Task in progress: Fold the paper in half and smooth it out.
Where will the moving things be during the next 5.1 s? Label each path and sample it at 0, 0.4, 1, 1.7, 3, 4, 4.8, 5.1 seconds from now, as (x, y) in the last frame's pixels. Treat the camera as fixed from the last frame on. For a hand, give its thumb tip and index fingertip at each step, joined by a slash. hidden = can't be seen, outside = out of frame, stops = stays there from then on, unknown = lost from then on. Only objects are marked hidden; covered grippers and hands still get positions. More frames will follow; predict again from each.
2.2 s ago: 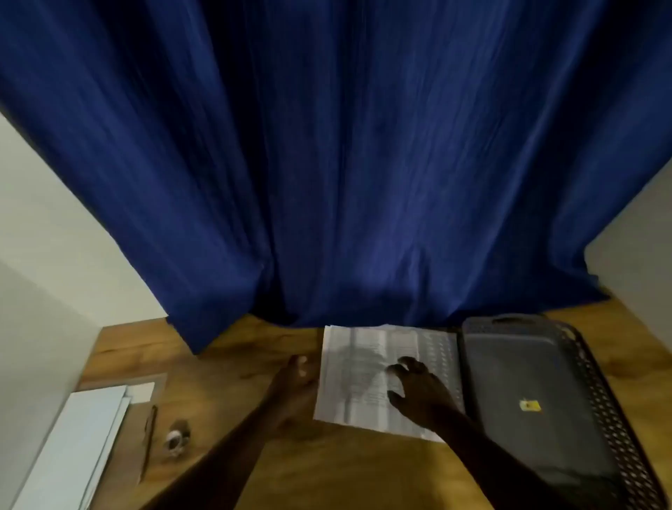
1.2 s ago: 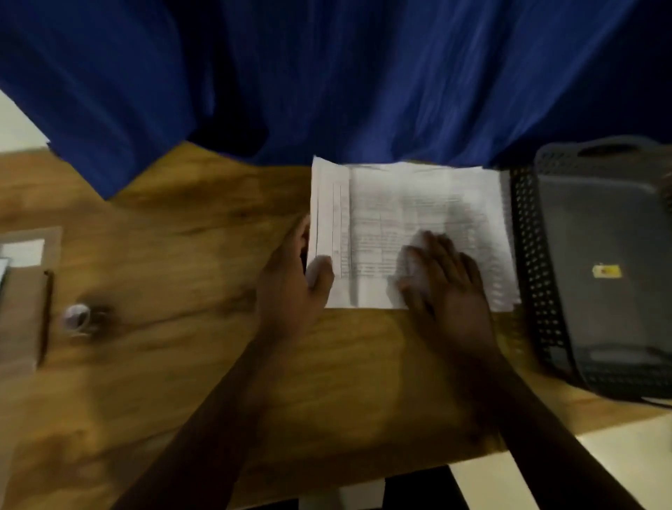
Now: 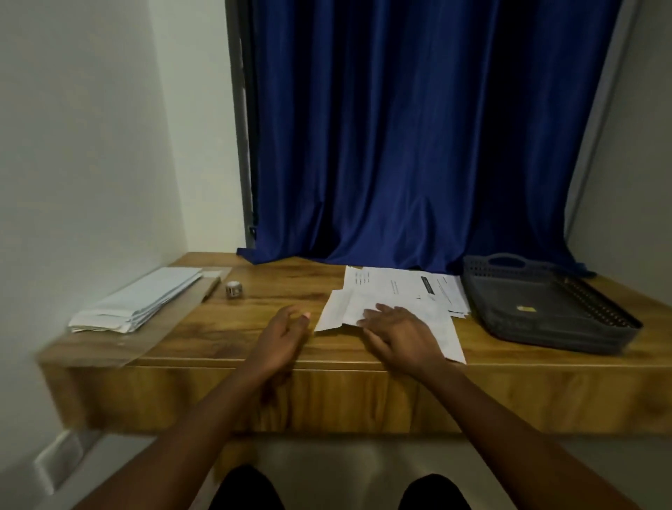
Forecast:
handwritten sheet of paper: (388, 319) (347, 332) (342, 338) (344, 337) (342, 338) (350, 334) (322, 319) (300, 334)
left hand: (308, 311)/(300, 305) (306, 312)/(298, 304) (313, 325)/(304, 303) (323, 325)/(321, 303) (310, 332)/(304, 308) (329, 328)/(328, 305) (326, 312)/(324, 302) (245, 283)/(268, 286)
right hand: (367, 331)/(358, 323) (317, 366)/(309, 355) (323, 325)/(331, 309) (323, 323)/(325, 306) (374, 322)/(397, 309) (391, 321)/(403, 301) (356, 295)/(346, 291) (334, 313)/(324, 310)

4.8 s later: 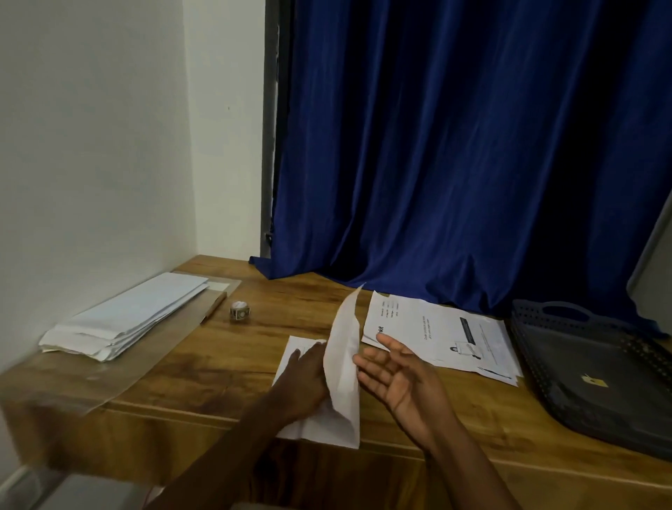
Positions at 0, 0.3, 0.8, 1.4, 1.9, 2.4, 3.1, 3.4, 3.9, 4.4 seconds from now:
handwritten sheet of paper: (341, 373) (311, 387) (311, 383) (345, 385) (334, 388) (327, 387) (352, 377) (349, 386) stops
left hand: (346, 365)/(345, 348) (251, 314)/(279, 316) (247, 305)/(273, 309) (325, 401)/(318, 359) (329, 402)/(316, 360) (310, 434)/(327, 409) (301, 369)/(294, 336) (307, 384)/(306, 353) (355, 413)/(347, 369) (356, 423)/(344, 370)
right hand: (388, 351)/(373, 339) (357, 367)/(345, 361) (353, 409)/(336, 390) (313, 378)/(310, 358) (357, 378)/(360, 352) (357, 385)/(361, 355) (401, 376)/(407, 352) (390, 387)/(410, 349) (388, 386)/(399, 351) (338, 387)/(348, 361)

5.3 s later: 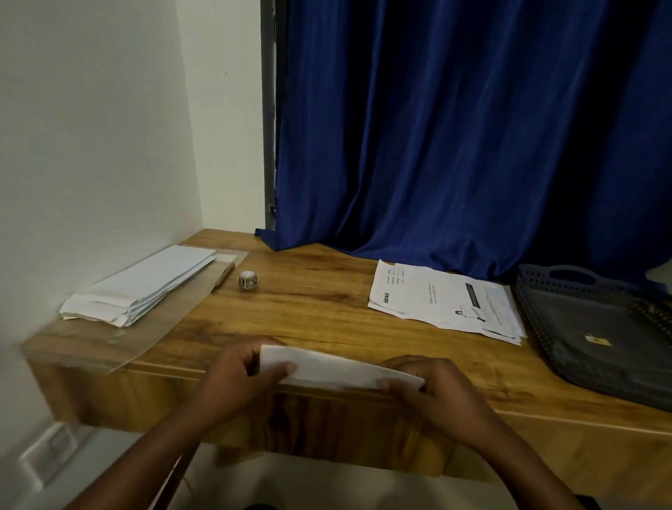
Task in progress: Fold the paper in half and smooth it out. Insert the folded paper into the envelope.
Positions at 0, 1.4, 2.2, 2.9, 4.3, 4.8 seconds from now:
handwritten sheet of paper: (338, 370) (332, 359) (333, 355) (347, 362) (414, 400) (408, 395)
white envelope: (145, 278) (164, 269) (149, 271) (250, 243) (317, 323) (315, 323)
left hand: (292, 366)/(293, 350) (176, 288)/(143, 280) (132, 254)/(127, 262) (222, 252)/(230, 247) (378, 376)/(372, 298) (379, 375)/(375, 299)
right hand: (382, 377)/(375, 382) (327, 327)/(323, 330) (327, 328)/(324, 330) (337, 323)/(331, 314) (390, 340)/(389, 353) (376, 330)/(386, 353)

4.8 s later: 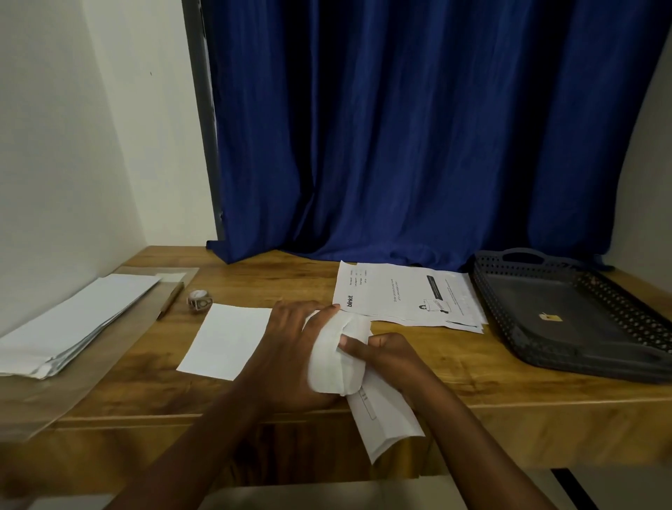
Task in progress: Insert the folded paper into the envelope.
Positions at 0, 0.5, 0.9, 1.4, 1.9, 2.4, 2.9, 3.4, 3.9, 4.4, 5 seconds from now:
handwritten sheet of paper: (378, 405) (394, 386) (429, 382) (421, 381) (412, 383) (408, 378) (394, 369) (375, 367) (376, 350) (349, 352) hidden
white envelope: (271, 345) (266, 345) (260, 342) (255, 341) stops
left hand: (346, 389)/(335, 308) (345, 386)/(326, 300) (343, 380)/(320, 299) (340, 377)/(318, 300) (338, 378)/(317, 301) (340, 380)/(322, 304) (340, 381)/(322, 305) (340, 382)/(323, 306) (340, 377)/(316, 301) (342, 378)/(320, 304) (337, 375)/(319, 302)
right hand: (338, 342)/(352, 363) (374, 343)/(368, 344) (403, 345)/(395, 335) (392, 345)/(397, 321) (373, 349)/(370, 353) (374, 364)/(379, 365) (358, 352)/(368, 351) (335, 351)/(352, 317) (424, 346)/(440, 372) (341, 341)/(342, 353) (337, 351)/(332, 360)

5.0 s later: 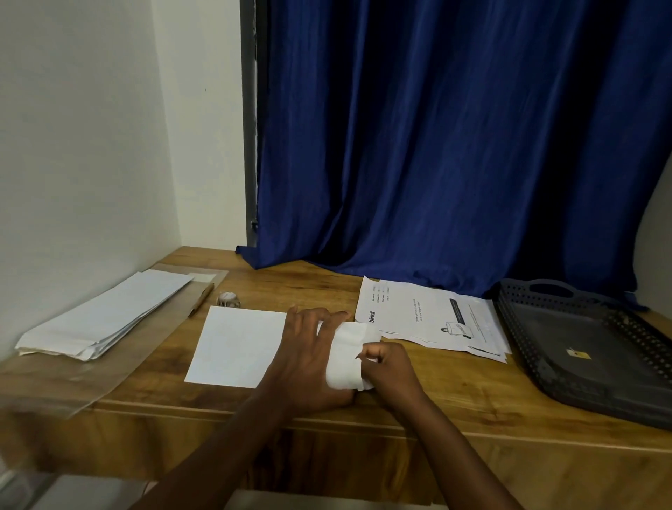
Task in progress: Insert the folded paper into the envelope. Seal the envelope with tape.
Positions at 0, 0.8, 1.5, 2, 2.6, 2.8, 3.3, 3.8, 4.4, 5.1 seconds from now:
white envelope: (279, 349) (282, 364) (282, 367) (282, 367) (310, 385) (306, 393) (337, 357) (341, 375) (331, 373) (331, 373)
left hand: (358, 388)/(346, 315) (351, 373)/(353, 342) (364, 374)/(367, 344) (365, 376)/(363, 346) (279, 440)/(287, 373) (244, 428)/(257, 385) (278, 336)/(257, 306) (294, 361)/(290, 339) (296, 363)/(289, 334) (238, 311)/(231, 285)
right hand: (359, 365)/(353, 373) (389, 371)/(382, 363) (372, 388)/(360, 360) (363, 427)/(362, 384) (381, 443)/(381, 423) (387, 433)/(382, 423) (415, 340)/(413, 342) (396, 351)/(401, 348) (384, 382)/(393, 347) (384, 382)/(392, 347)

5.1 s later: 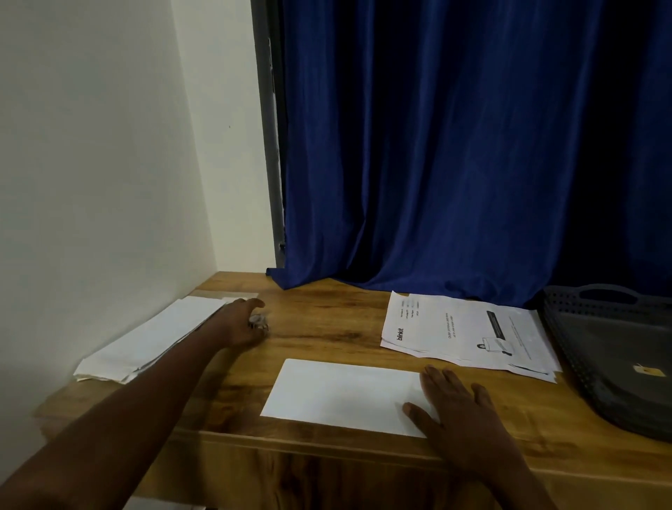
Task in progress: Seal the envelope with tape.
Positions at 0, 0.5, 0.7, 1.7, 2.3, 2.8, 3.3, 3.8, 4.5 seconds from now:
small roll of printed tape: (257, 322) (352, 339) (389, 354) (388, 367) (392, 370) (371, 336) (336, 338) stops
small piece of tape: hidden hidden hidden hidden hidden (432, 350) (433, 352) (424, 363) (413, 378)
left hand: (265, 334)/(260, 307) (357, 342)/(352, 323) (392, 362)/(391, 344) (405, 382)/(396, 347) (398, 386)/(396, 360) (376, 350)/(374, 331) (346, 349)/(337, 311) (407, 401)/(399, 367) (409, 404)/(412, 375)
right hand: (410, 406)/(421, 366) (411, 403)/(423, 365) (413, 404)/(423, 366) (409, 375)/(405, 369) (417, 367)/(412, 366) (432, 347)/(429, 355) (433, 347)/(430, 355) (425, 358)/(423, 363) (410, 379)/(410, 381)

